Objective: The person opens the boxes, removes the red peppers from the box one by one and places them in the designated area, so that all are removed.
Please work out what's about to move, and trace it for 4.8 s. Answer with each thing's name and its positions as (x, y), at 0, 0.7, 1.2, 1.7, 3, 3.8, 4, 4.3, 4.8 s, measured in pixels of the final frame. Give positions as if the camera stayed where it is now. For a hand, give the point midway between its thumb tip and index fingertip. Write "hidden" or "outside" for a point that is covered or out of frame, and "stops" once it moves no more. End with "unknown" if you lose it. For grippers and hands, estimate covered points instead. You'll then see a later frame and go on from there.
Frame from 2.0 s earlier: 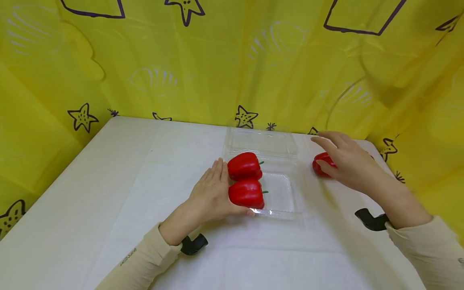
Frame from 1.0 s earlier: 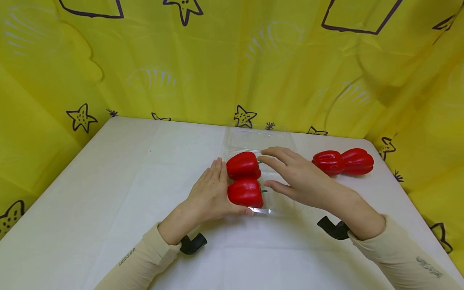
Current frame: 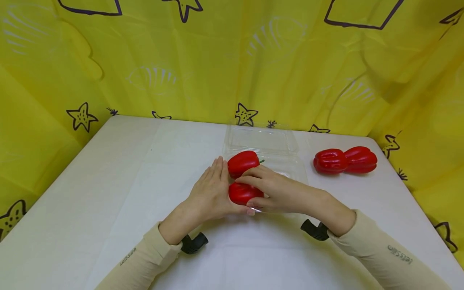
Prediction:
red bell pepper: (246, 193) (250, 193) (254, 193) (257, 192) (271, 188) (274, 193) (275, 193) (277, 190) (279, 184)
right hand: (245, 196) (248, 197) (250, 193) (258, 191) (268, 184) (271, 195) (272, 194) (274, 191) (275, 188)

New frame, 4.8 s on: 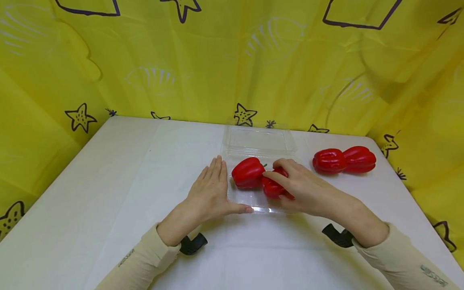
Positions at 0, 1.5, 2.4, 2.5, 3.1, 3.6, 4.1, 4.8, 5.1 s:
red bell pepper: (278, 184) (308, 177) (327, 180) (329, 180) (334, 183) stops
right hand: (274, 188) (309, 174) (326, 182) (327, 183) (333, 185) (331, 184) (333, 183) (322, 177) (309, 172)

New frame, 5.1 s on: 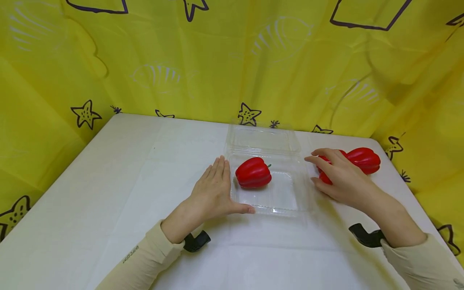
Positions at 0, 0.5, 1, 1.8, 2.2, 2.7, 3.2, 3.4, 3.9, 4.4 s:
red bell pepper: (253, 172) (253, 172) (253, 172) (252, 174) (255, 176) (258, 176) (260, 175) (261, 175) (270, 172) (281, 168)
right hand: (313, 172) (290, 171) (269, 174) (250, 178) (251, 178) (255, 179) (255, 181) (256, 181) (263, 180) (276, 174)

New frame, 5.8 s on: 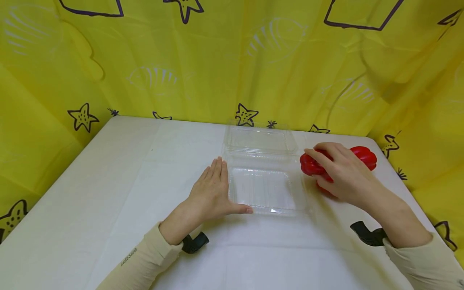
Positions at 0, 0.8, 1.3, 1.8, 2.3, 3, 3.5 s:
red bell pepper: (316, 163) (341, 163) (355, 164) (370, 167) (374, 171) (368, 176) (365, 178)
right hand: (315, 166) (340, 168) (349, 164) (372, 170) (374, 175) (367, 181) (364, 182)

